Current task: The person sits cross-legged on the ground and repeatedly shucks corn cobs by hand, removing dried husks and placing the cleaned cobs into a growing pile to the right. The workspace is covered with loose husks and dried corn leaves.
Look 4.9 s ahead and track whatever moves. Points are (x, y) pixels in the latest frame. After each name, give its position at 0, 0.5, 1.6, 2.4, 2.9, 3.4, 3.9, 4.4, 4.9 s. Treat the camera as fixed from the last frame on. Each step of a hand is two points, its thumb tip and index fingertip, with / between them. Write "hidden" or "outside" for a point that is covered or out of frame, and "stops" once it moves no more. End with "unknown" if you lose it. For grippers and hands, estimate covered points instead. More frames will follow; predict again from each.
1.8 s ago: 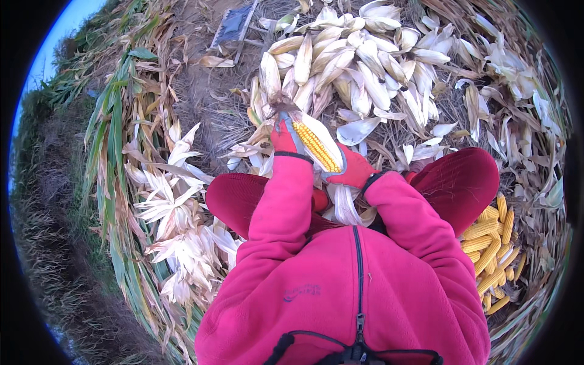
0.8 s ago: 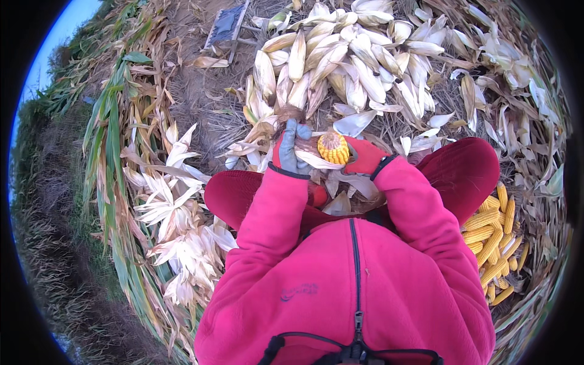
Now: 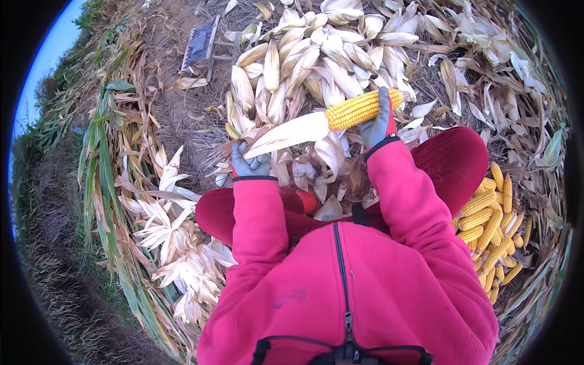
large corn cob: (362, 109) (351, 122) (287, 109) (316, 138) (340, 125) (366, 112) (554, 244) hidden hidden
pale dried corn husk bunch: (290, 134) (277, 152) (328, 185) (344, 198) (333, 200) (173, 199) (173, 199) (173, 199) hidden
left hand: (234, 141)/(242, 144) (339, 147)/(308, 122) (320, 151)/(323, 139) (352, 167)/(351, 158) (345, 169)/(339, 165) (134, 203)/(116, 221) (227, 142)/(201, 134) (257, 133)/(244, 121) (281, 129)/(272, 116)
right hand: (386, 93)/(376, 91) (360, 107)/(358, 106) (350, 118)/(340, 124) (307, 166)/(305, 129) (351, 103)/(326, 117) (386, 93)/(366, 92) unknown

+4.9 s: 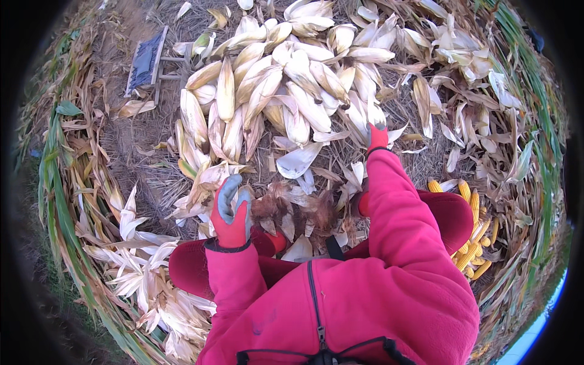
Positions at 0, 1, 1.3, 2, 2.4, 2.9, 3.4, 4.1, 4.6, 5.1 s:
large corn cob: (363, 114) (324, 157) (296, 181) (307, 204) (311, 201) (311, 202) (296, 194) (272, 203) (238, 189) (265, 205)
pale dried corn husk bunch: hidden hidden hidden hidden hidden hidden hidden hidden (296, 232) (303, 260)
left hand: (244, 197)/(232, 180) (288, 185)/(284, 172) (305, 208)/(299, 186) (308, 237)/(295, 203) (302, 229)/(286, 199) (300, 232)/(283, 200) (312, 224)/(299, 198) (261, 184)/(266, 179) (213, 187)/(200, 182) (218, 192)/(229, 187)
right hand: (368, 122)/(375, 124) (320, 176)/(311, 172) (310, 232)/(313, 206) (334, 189)/(331, 186) (340, 184)/(336, 183) (341, 184)/(339, 191) (337, 178)/(329, 176) (299, 242)/(293, 246) (298, 216)/(305, 192) (285, 249)/(286, 208)

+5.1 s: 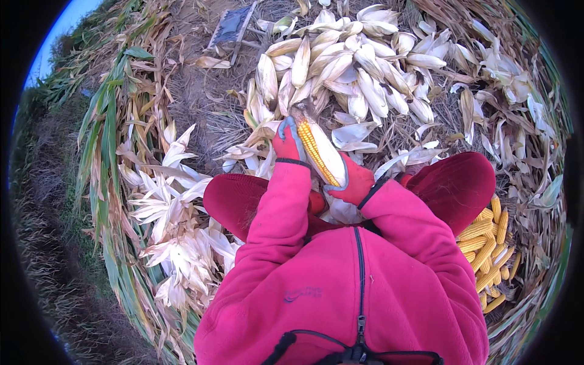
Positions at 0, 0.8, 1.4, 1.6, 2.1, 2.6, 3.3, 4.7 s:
large corn cob: (319, 151) (322, 162) (318, 168) (318, 162) (358, 139) (398, 135) (386, 147) (390, 132)
pale dried corn husk bunch: (343, 205) (332, 203) (325, 202) (324, 198) (325, 165) (307, 167) (354, 201) (298, 129)
left hand: (286, 120)/(295, 121) (285, 122)/(303, 121) (277, 119)/(300, 124) (264, 119)/(286, 117) (300, 109)/(320, 118) (238, 136)/(257, 151) (377, 188)/(374, 153) (323, 155)/(321, 136)
right hand: (330, 190)/(340, 151) (339, 211)/(323, 179) (345, 216)/(322, 197) (341, 207)/(323, 182) (352, 139)/(350, 130) (437, 119)/(414, 114) (400, 128)/(387, 123) (403, 123)/(374, 122)

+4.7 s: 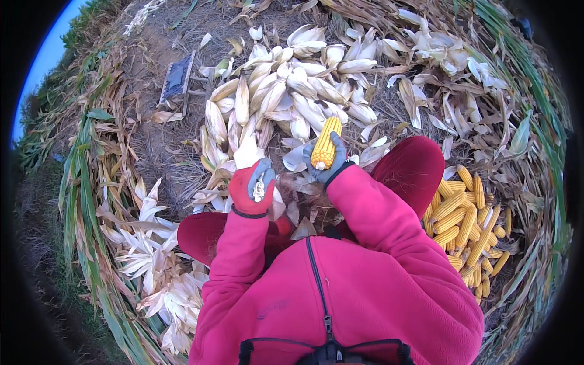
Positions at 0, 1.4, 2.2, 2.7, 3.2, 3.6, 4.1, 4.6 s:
pale dried corn husk bunch: (250, 162) (153, 248) stops
small corn cob: hidden hidden (296, 141) (296, 172) (294, 173) (294, 172) (319, 151) (309, 155)
left hand: (264, 180)/(256, 164) (250, 157)/(238, 144) (273, 157)/(269, 149) (279, 172)/(282, 171) (274, 170)/(279, 174) (285, 172)/(290, 173) (251, 169)/(261, 175) (313, 176)/(297, 159)
right hand: (336, 132)/(310, 139) (329, 125)/(334, 124) (295, 161)/(297, 146) (303, 185)/(298, 161) (298, 193)/(293, 177) (298, 178)/(299, 155) (343, 138)/(336, 144) (329, 143)/(326, 141)

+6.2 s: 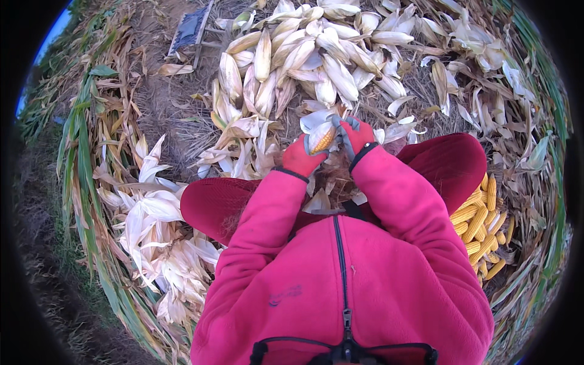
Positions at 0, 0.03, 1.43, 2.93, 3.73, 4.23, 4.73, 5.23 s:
small corn cob: (322, 139) (322, 139) (316, 137) (277, 134) (298, 144) (273, 137) (391, 99) hidden
small dried corn husk bunch: hidden hidden (328, 120) (313, 146) (331, 191) (330, 166) stops
left hand: (324, 155)/(311, 136) (323, 155)/(311, 136) (320, 156)/(319, 139) (251, 121)/(272, 121) (278, 119)/(294, 123) (246, 121)/(270, 117) (268, 120)/(287, 118) (285, 124)/(304, 128)
right hand: (336, 118)/(332, 120) (337, 118)/(333, 122) (337, 119)/(334, 126) (339, 126)/(333, 147) (307, 167)/(310, 149) (308, 157)/(316, 125) (412, 95)/(378, 82) (491, 88)/(479, 65)

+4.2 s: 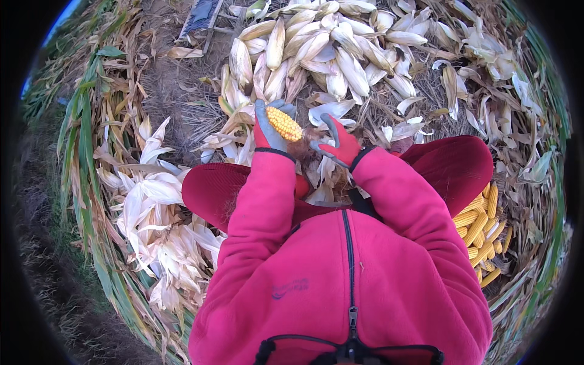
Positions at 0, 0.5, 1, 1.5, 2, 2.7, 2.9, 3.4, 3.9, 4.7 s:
small corn cob: (284, 123) (406, 94) hidden hidden hidden hidden hidden hidden hidden hidden
corn ear with dark silk: (401, 85) (401, 85) (401, 85) (401, 85) (400, 77) (374, 98) (356, 92) (331, 131) (324, 127) (321, 124)
left hand: (258, 105)/(281, 104) (280, 106)/(298, 107) (296, 112)/(314, 117) (327, 116)/(335, 122) (329, 122)/(335, 125) (332, 115)/(335, 117) (332, 113)/(329, 111) (296, 110)/(310, 110) (274, 109)/(289, 107) (303, 111)/(297, 122)
right hand: (317, 147)/(327, 116) (427, 92)/(394, 76) (502, 94)/(492, 70) (421, 80)/(414, 85) (396, 97)/(408, 85) (361, 118)/(363, 114) (349, 120)/(350, 107) (338, 166)/(347, 136) (314, 156)/(301, 154) (324, 159)/(325, 129)

